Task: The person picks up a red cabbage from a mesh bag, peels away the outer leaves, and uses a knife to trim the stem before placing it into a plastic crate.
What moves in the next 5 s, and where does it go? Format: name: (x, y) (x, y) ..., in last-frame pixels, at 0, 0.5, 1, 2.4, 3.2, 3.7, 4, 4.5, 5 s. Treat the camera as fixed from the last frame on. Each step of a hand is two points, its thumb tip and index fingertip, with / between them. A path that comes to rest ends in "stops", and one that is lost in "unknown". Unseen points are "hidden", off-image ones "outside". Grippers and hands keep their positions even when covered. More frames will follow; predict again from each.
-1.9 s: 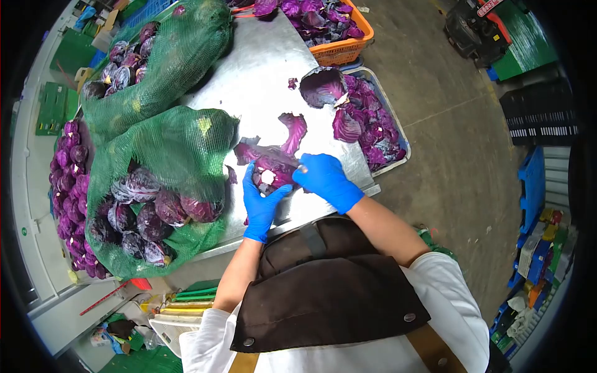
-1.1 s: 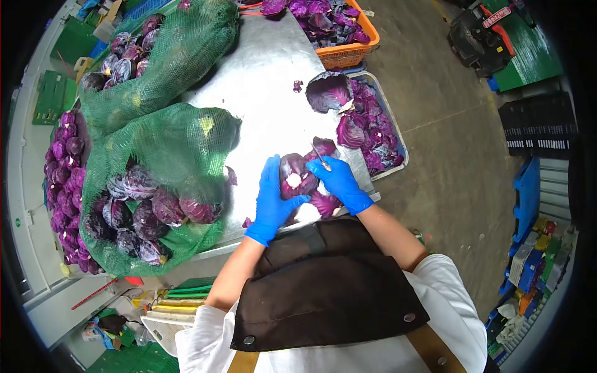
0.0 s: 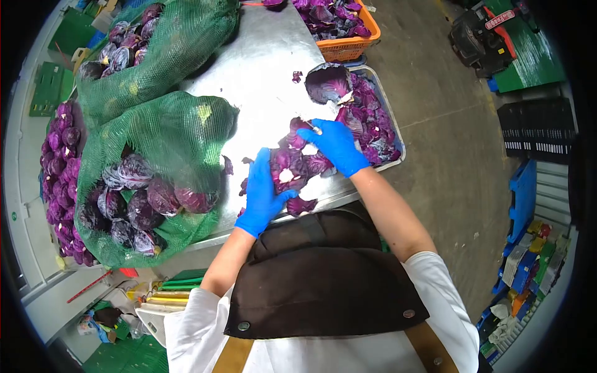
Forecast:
red cabbage: (287, 170) (275, 172) (271, 169) (278, 171) (267, 168) (245, 172) (259, 170) (271, 170) (271, 161)
curved knife: (313, 128) (297, 164) (290, 158) (313, 159) (313, 139) (325, 124) (292, 153) (309, 165) (296, 147)
pile of loose cabbage leaves: hidden hidden hidden hidden hidden (300, 162) (325, 129) stops
left hand: (296, 193)/(267, 151) (285, 193)/(255, 156) (281, 192)/(254, 152) (294, 179)/(253, 154) (282, 188)/(244, 154) (219, 194)/(228, 162) (258, 204)/(234, 141) (290, 183)/(247, 153) (297, 169)/(263, 144)
right hand: (306, 129)/(314, 130) (286, 174)/(301, 168) (277, 169)/(293, 158) (304, 166)/(308, 161) (297, 148)/(305, 142) (316, 136)/(323, 118) (280, 169)/(279, 163) (297, 171)/(307, 140) (283, 160)/(289, 140)

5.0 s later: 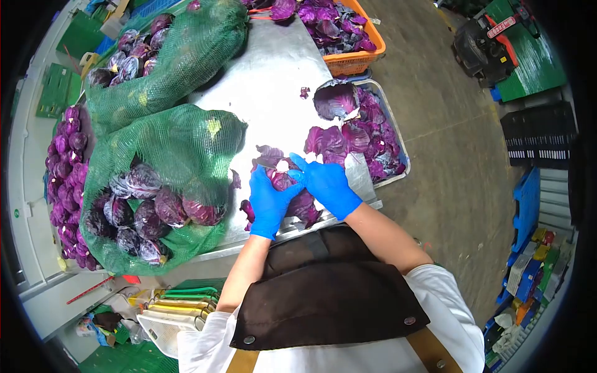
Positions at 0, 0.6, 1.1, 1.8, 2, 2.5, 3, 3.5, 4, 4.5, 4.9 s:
red cabbage: (279, 177) (285, 185) (278, 182) (279, 185) (277, 186) (276, 185) (247, 189) (258, 193) (262, 193) (268, 190) (273, 188)
curved knife: (304, 163) (338, 142) (297, 169) (292, 165) (317, 177) (299, 168) (318, 141) (291, 169) (307, 161) (297, 182) (309, 177)
pile of loose cabbage leaves: (334, 143) (338, 147) (338, 150) (338, 150) (338, 150) (338, 150) (311, 166) (319, 146) stops
left hand: (304, 185)/(272, 160) (301, 204)/(262, 170) (293, 198)/(259, 166) (295, 200)/(259, 170) (289, 205)/(255, 173) (288, 199)/(252, 174) (214, 194)/(242, 175) (233, 207)/(243, 176) (241, 208)/(245, 178) (288, 206)/(240, 174) (277, 204)/(241, 173)
right hand: (291, 176)/(297, 157) (323, 144)/(332, 154) (294, 178)/(309, 176) (290, 182)/(298, 172) (313, 188)/(312, 175) (292, 174)/(300, 174) (320, 150)/(321, 146) (285, 176)/(278, 183) (286, 189)/(286, 160) (284, 200)/(293, 170) (310, 185)/(319, 184)

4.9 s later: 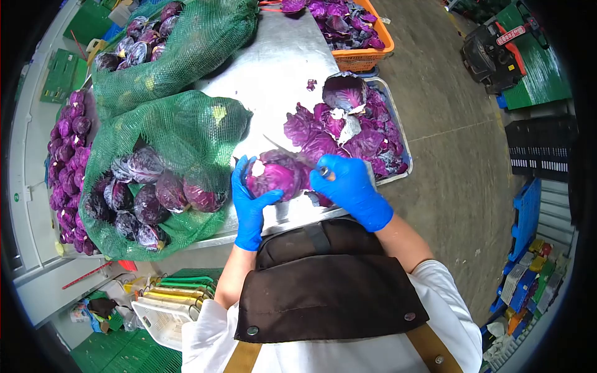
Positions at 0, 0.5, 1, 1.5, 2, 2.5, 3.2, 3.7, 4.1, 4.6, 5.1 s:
red cabbage: (275, 176) (262, 186) (249, 201) (167, 199) (70, 193) (58, 209) hidden hidden hidden hidden hidden
red cabbage: (151, 204) (151, 204) (151, 204) (151, 204) (151, 204) (151, 204) (151, 204) (151, 204) (152, 202) (147, 210) (279, 177)
curved knife: (312, 166) (318, 154) (305, 160) (251, 168) (249, 166) (272, 154) (251, 169) (243, 191) (262, 188) (338, 154) (319, 163)
pile of loose cabbage leaves: (326, 136) (326, 136) (326, 136) (326, 136) (326, 136) (326, 136) (326, 136) (326, 136) (326, 136) (362, 133) (377, 126)
left hand: (278, 192)/(244, 159) (283, 193)/(286, 162) (222, 214)/(250, 182) (164, 196)/(181, 173) (64, 211)/(67, 187) (55, 223)/(54, 212) (62, 249)/(64, 238) (141, 219)/(124, 193) (153, 216)/(141, 185) (118, 226)/(130, 201) (254, 183)/(261, 166)
right hand: (313, 174)/(322, 174) (309, 183)/(299, 141) (291, 183)/(282, 172) (240, 190)/(242, 176) (238, 172)/(241, 163) (261, 154)/(260, 153) (245, 173)/(247, 168) (231, 200)/(233, 195) (257, 190)/(260, 190) (332, 151)/(328, 154) (306, 178)/(305, 170)

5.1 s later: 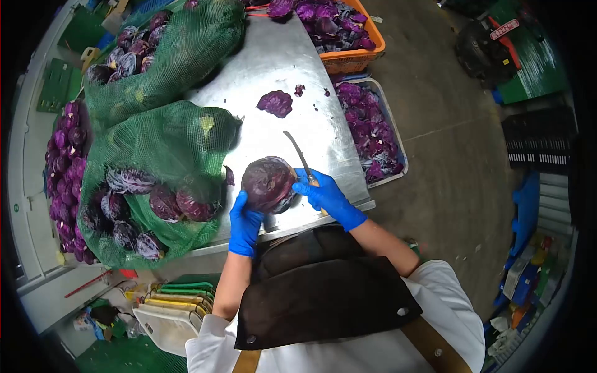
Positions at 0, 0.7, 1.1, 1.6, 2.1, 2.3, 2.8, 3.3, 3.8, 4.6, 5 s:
red cabbage: (270, 185) (277, 180) (279, 178) (281, 173) (278, 177) (278, 172) (280, 186) (276, 177) (279, 169) (276, 178) (271, 173)
curved knife: (307, 171) (301, 179) (303, 166) (317, 160) (294, 167) (280, 168) (321, 142) (304, 163) (287, 159) (295, 162) (316, 159)
left hand: (243, 193)/(250, 175) (287, 188)/(252, 156) (291, 189)/(253, 157) (293, 194)/(261, 155) (286, 203)/(252, 158) (294, 192)/(258, 153) (284, 211)/(256, 167) (289, 196)/(246, 164) (293, 182)/(252, 145) (286, 201)/(249, 164) (278, 191)/(248, 158)
right hand: (294, 187)/(294, 178) (304, 192)/(311, 190) (304, 185)/(309, 179) (315, 171)/(314, 151) (285, 176)/(290, 152) (282, 175)/(291, 155) (315, 145)/(323, 148) (298, 168)/(305, 166) (286, 168)/(294, 147) (277, 175)/(303, 154) (306, 173)/(315, 165)

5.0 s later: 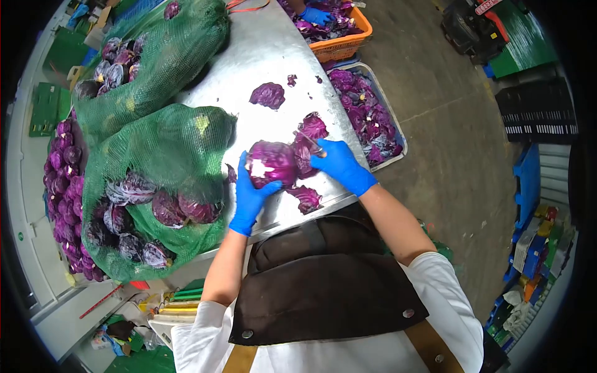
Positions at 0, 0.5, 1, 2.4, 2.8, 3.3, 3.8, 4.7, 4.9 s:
red cabbage: (271, 166) (281, 157) (291, 155) (289, 164) (282, 166) (276, 166) (277, 178) (247, 185) (247, 184)
curved knife: (316, 146) (300, 139) (316, 136) (307, 118) (301, 157) (323, 138) (284, 147) (308, 145) (292, 126)
left hand: (282, 183)/(247, 153) (281, 174)/(242, 152) (303, 171)/(266, 138) (301, 185)/(264, 149) (298, 186)/(260, 151) (286, 186)/(249, 151) (293, 198)/(273, 157) (223, 196)/(230, 172) (240, 190)/(238, 166)
right hand: (308, 161)/(315, 153) (291, 151)/(297, 137) (309, 142)/(316, 141) (303, 124)/(312, 124) (289, 165)/(304, 149) (319, 149)/(325, 132) (277, 152)/(276, 135) (314, 163)/(306, 133) (286, 147)/(283, 123)

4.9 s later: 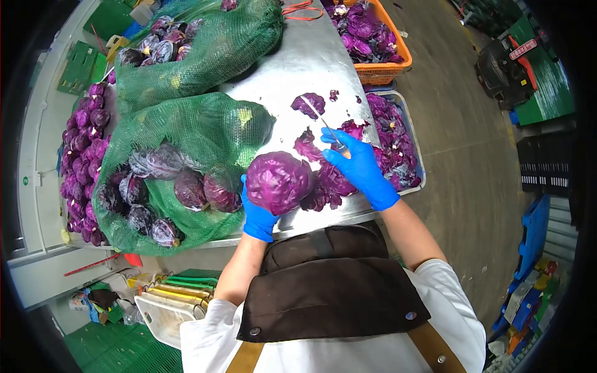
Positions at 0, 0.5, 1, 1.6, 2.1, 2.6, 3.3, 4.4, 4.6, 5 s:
red cabbage: (278, 182) (275, 177) (287, 166) (263, 192) (253, 193) (296, 175) (293, 171) (288, 186) (280, 188) (283, 187)
curved knife: (333, 136) (342, 155) (334, 152) (296, 165) (326, 146) (331, 171) (304, 166) (313, 163) (317, 165) (310, 169)
left hand: (271, 185)/(271, 163) (298, 195)/(287, 169) (262, 173)/(285, 154) (222, 192)/(255, 169) (210, 187)/(242, 170) (302, 213)/(255, 166) (308, 180)/(282, 150) (294, 212)/(263, 170) (286, 213)/(258, 173) (289, 214)/(261, 170)
right hand: (324, 154)/(325, 132) (325, 177)/(327, 170) (324, 178)/(325, 144) (275, 192)/(273, 172) (299, 162)/(305, 137) (316, 170)/(315, 170) (307, 174)/(314, 150) (297, 183)/(309, 181) (304, 188)/(302, 168) (295, 190)/(298, 184)

